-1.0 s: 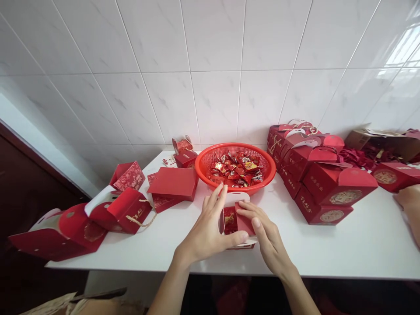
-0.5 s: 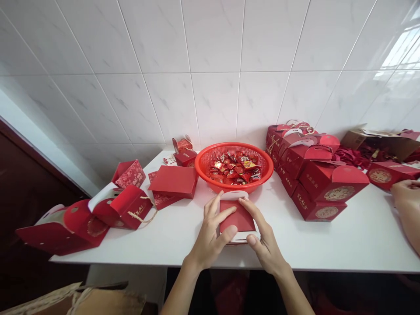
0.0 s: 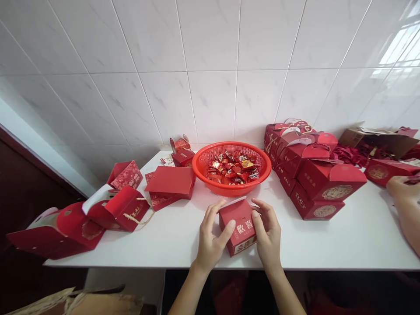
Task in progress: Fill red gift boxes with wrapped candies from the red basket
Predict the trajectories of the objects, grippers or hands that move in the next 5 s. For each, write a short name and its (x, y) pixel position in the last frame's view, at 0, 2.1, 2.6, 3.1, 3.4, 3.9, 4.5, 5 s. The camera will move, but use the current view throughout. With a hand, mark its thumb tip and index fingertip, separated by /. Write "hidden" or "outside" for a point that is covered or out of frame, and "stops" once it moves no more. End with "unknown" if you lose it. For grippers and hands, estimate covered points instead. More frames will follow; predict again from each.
small red gift box with white characters: (238, 227) (337, 150) (342, 151) (347, 152) stops
plain red gift box with oblong window: (171, 182) (171, 182) (171, 182) (171, 182) (171, 182) (172, 183) (170, 186) (230, 213)
left hand: (231, 219)/(228, 204) (254, 235)/(258, 236) (254, 236)/(258, 238) (252, 237)/(255, 237) (212, 211)/(214, 207) (164, 171)/(159, 168) (162, 175)/(155, 156) (232, 217)/(240, 231)
right hand: (256, 210)/(253, 201) (325, 148)/(330, 142) unknown

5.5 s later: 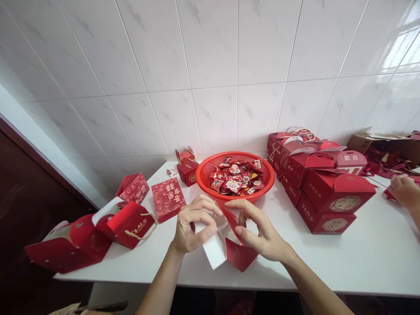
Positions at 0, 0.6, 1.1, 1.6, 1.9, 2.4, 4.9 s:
plain red gift box with oblong window: (233, 241) (233, 243) (228, 239) (229, 225) stops
left hand: (222, 225)/(217, 235) (218, 217)/(224, 206) (226, 223)/(232, 200) (226, 189)/(234, 181) (226, 187)/(229, 184) (231, 196)/(231, 197) (239, 194)/(239, 195)
right hand: (235, 227)/(227, 207) (241, 215)/(245, 210) (249, 217)/(249, 214) (261, 195)/(257, 200) (257, 171)/(256, 175) (242, 196)/(239, 184) (250, 168)/(250, 171)

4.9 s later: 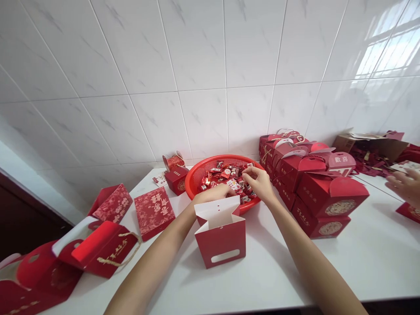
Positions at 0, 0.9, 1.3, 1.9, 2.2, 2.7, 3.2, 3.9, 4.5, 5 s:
right hand: (244, 174)/(243, 176) (245, 174)/(253, 174) (244, 172)/(248, 172) (243, 171)/(249, 173) (243, 172)/(249, 173) (243, 171)/(248, 173) (244, 171)/(248, 172) (243, 173)/(247, 173) stops

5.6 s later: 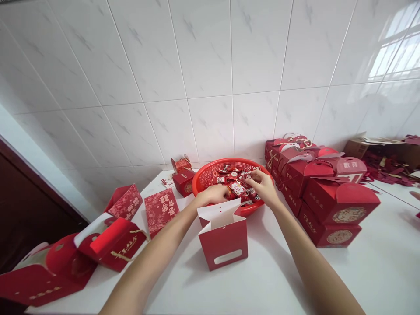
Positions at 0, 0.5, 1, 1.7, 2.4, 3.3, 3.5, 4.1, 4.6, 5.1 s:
dark red and white wrapped candies: hidden (222, 173) (223, 174) (224, 176) hidden (228, 175) (227, 175) (226, 174) (227, 175) (229, 177)
left hand: (227, 202)/(224, 201) (224, 179)/(225, 178) unknown
right hand: (246, 179)/(249, 179) (242, 176)/(246, 178) (237, 177)/(240, 179) (240, 175)/(243, 175) (242, 172)/(247, 173) (245, 169)/(248, 171) (245, 170)/(248, 170) (243, 173)/(246, 173) (238, 176)/(243, 177) (239, 177)/(247, 177)

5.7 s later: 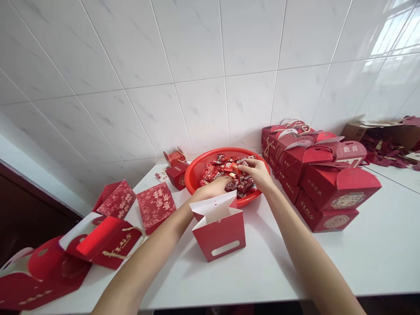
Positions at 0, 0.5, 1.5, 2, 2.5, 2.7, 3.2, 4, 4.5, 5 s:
left hand: (232, 196)/(237, 183) (231, 187)/(233, 178) (230, 201)/(231, 197) (229, 196)/(229, 198) (228, 199)/(235, 199) (228, 201)/(231, 199) unknown
right hand: (237, 166)/(244, 171) (237, 167)/(240, 165) (242, 166)/(242, 160) (242, 166)/(242, 160) (242, 167)/(242, 160) (241, 167)/(242, 160) (246, 163)/(247, 157) (246, 163)/(247, 158) (241, 164)/(243, 158) (235, 163)/(237, 161)

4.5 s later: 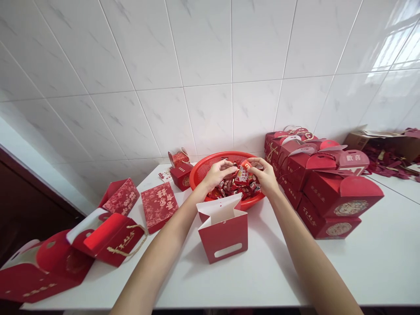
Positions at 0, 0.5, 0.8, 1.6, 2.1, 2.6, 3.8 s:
red, white and orange wrapped candies: (244, 170) (243, 167) (250, 165) (247, 180) hidden hidden hidden
dark red and white wrapped candies: (230, 172) (231, 170) (200, 158) hidden hidden hidden hidden
left hand: (239, 169)/(234, 167) (243, 175)/(240, 172) (210, 165)/(209, 158) (218, 205)/(219, 199) (222, 215)/(220, 193) (224, 215)/(222, 192) (212, 216)/(216, 214)
right hand: (246, 168)/(247, 162) (241, 166)/(242, 164) (249, 166)/(251, 164) (247, 182)/(247, 181) (243, 189)/(233, 181) (224, 190)/(221, 182) (235, 213)/(227, 202)

